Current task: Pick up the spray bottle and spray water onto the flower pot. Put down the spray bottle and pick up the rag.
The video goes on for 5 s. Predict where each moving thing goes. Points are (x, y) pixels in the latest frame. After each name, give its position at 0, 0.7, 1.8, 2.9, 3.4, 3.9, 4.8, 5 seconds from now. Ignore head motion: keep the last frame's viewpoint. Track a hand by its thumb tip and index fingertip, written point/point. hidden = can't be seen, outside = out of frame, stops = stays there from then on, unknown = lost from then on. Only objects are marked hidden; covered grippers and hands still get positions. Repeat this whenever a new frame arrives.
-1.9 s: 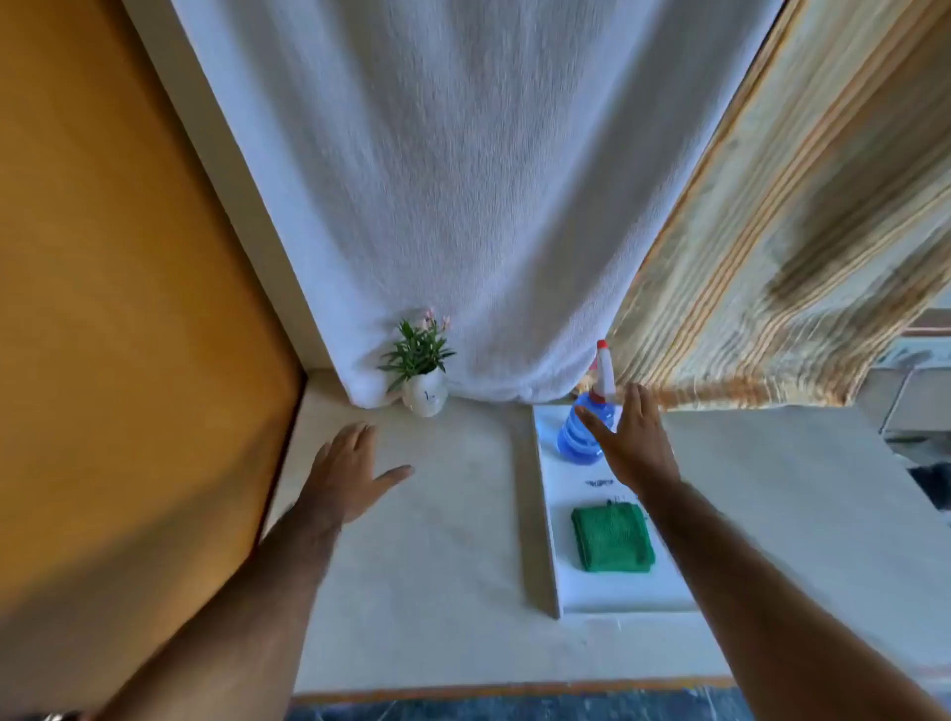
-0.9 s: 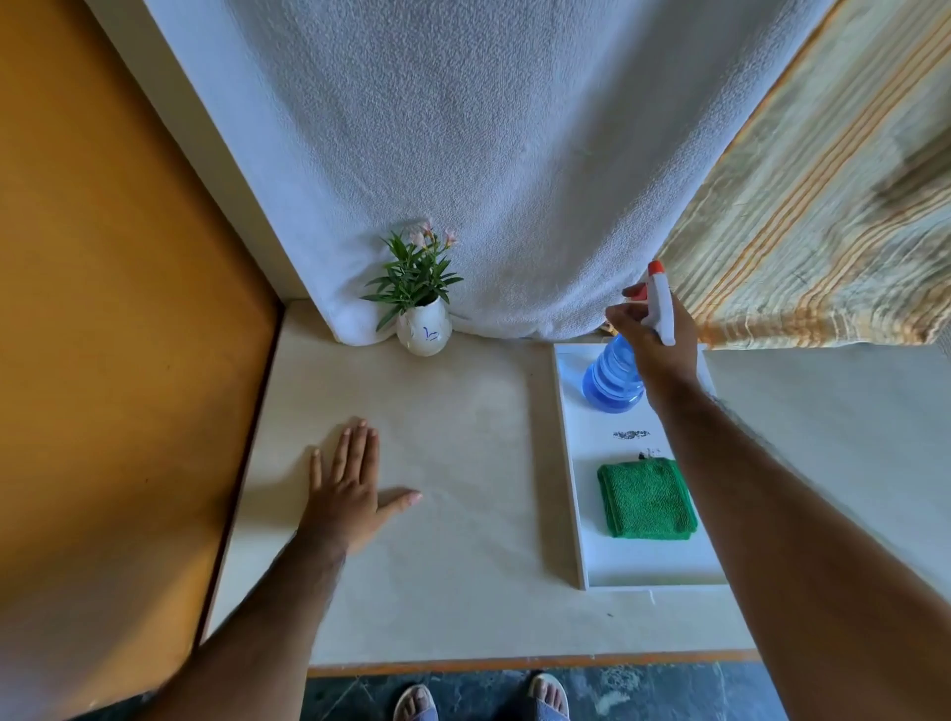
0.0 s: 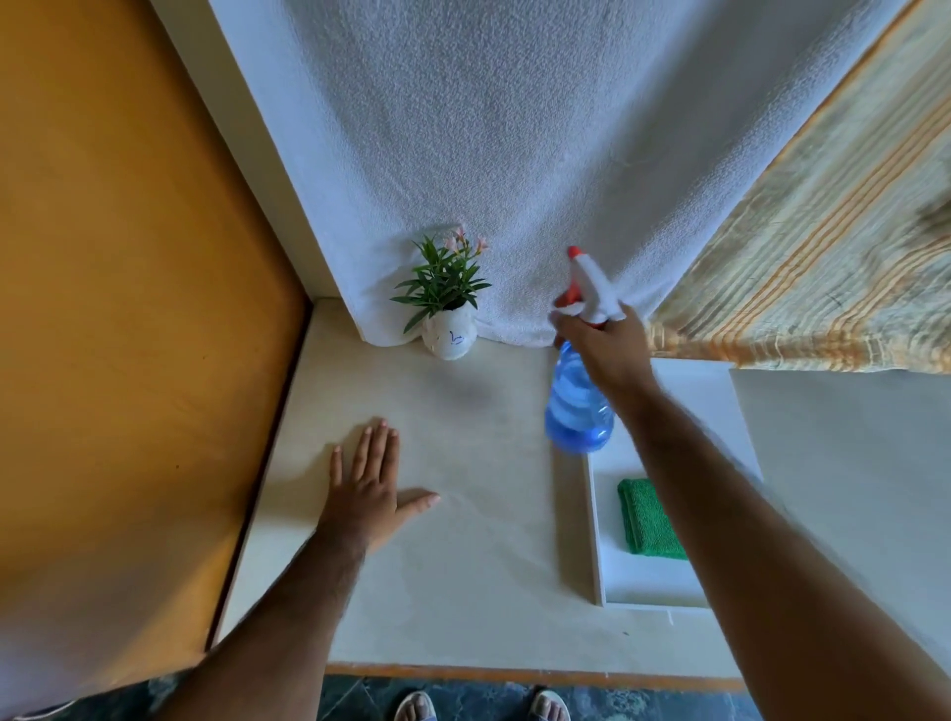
blue spray bottle: (581, 375) (506, 441) (509, 444) (655, 373) (643, 385) (654, 381) stops
right hand: (557, 319)/(558, 297) (470, 376)/(475, 381) (459, 375)/(486, 377) (664, 310)/(684, 297) (632, 337)/(657, 314) (614, 517)/(665, 455) (675, 548)/(656, 491) (667, 544)/(657, 491)

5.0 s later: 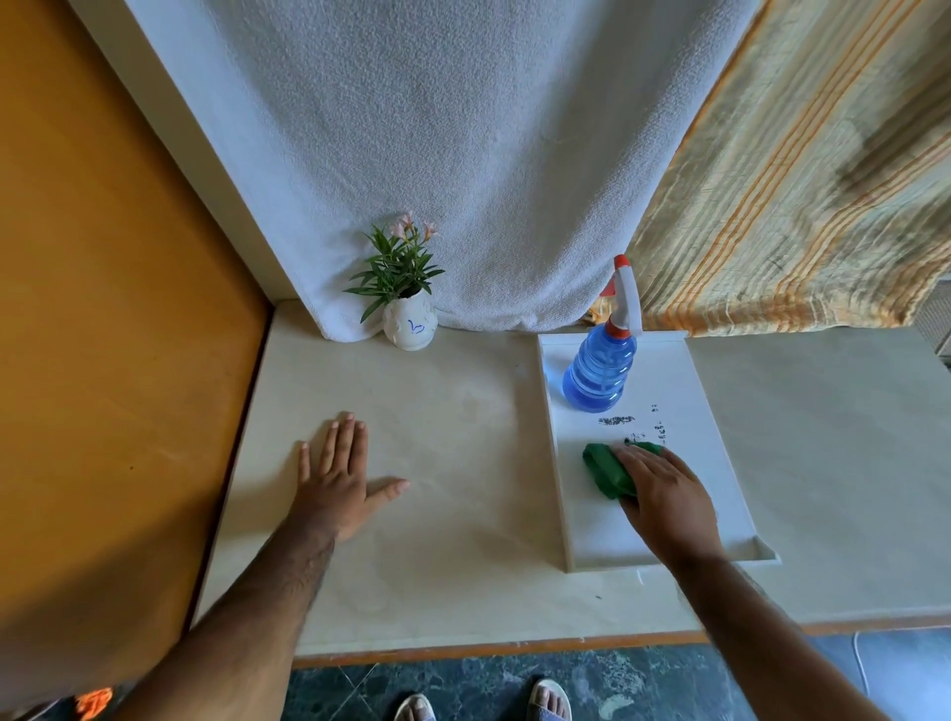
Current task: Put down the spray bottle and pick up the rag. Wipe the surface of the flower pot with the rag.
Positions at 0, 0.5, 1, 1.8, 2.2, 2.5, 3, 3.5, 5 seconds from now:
folded green rag: (621, 467) (459, 379) (417, 334) (404, 331) (406, 338) (408, 343) (403, 331) (398, 329) (564, 442)
right hand: (632, 508)/(618, 457) (487, 397)/(473, 354) (439, 355)/(423, 321) (421, 341)/(405, 323) (420, 347)/(406, 331) (421, 356)/(405, 340) (416, 341)/(400, 327) (413, 337)/(397, 325) (591, 465)/(567, 423)

